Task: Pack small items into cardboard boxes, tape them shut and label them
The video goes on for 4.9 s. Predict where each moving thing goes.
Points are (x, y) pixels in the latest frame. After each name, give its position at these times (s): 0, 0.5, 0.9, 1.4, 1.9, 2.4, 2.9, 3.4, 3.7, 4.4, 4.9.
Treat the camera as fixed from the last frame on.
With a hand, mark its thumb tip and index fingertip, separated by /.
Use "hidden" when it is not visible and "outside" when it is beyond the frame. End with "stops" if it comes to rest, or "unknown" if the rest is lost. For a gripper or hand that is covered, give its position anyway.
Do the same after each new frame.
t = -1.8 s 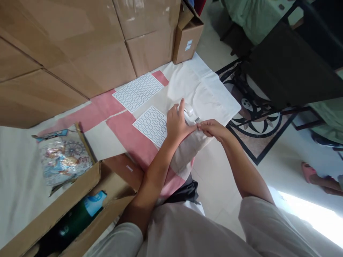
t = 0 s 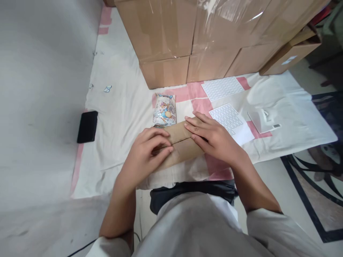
partly used sheet of labels: (232, 124) (232, 124) (232, 124) (232, 124) (232, 124) (232, 124) (228, 125) (222, 131) (222, 132) (240, 135) (240, 141)
left hand: (169, 146)/(169, 148) (177, 142)/(167, 121) (179, 141)/(171, 127) (174, 134)/(169, 129) (178, 141)/(170, 129) (165, 129)/(167, 128) (232, 192)/(237, 195) (264, 169)/(264, 171) (266, 183)/(265, 183) (258, 137)/(258, 127) (257, 139)/(256, 127)
right hand: (194, 136)/(182, 127) (194, 134)/(182, 126) (195, 134)/(182, 126) (195, 133)/(182, 128) (196, 132)/(184, 128) (224, 129)/(218, 119) (233, 135)/(244, 126) (242, 138)/(246, 134) (233, 128)/(236, 123) (260, 141)/(251, 140) (258, 137)/(258, 145)

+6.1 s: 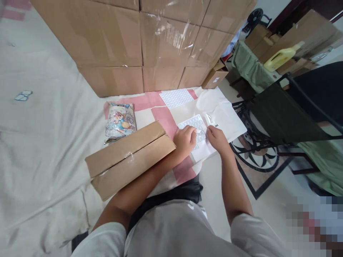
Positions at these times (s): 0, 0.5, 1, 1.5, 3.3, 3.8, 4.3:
long brown cardboard box: (130, 157) (130, 157) (130, 155) (108, 159) (135, 140) (271, 94) (245, 95)
strip of clear tape: (130, 157) (130, 157) (130, 157) (130, 157) (155, 141) (259, 82) hidden
small blue-bordered label sticker: (207, 128) (199, 126) (164, 139) (163, 139) hidden hidden hidden
left hand: (194, 130)/(196, 135) (194, 149)/(192, 143) (54, 209)/(52, 205) (74, 194)/(67, 167) unknown
right hand: (207, 130)/(207, 133) (199, 129)/(196, 130) (170, 140)/(165, 140) (167, 138)/(160, 139) (184, 186)/(178, 171) (242, 134)/(266, 122) (225, 112)/(241, 103)

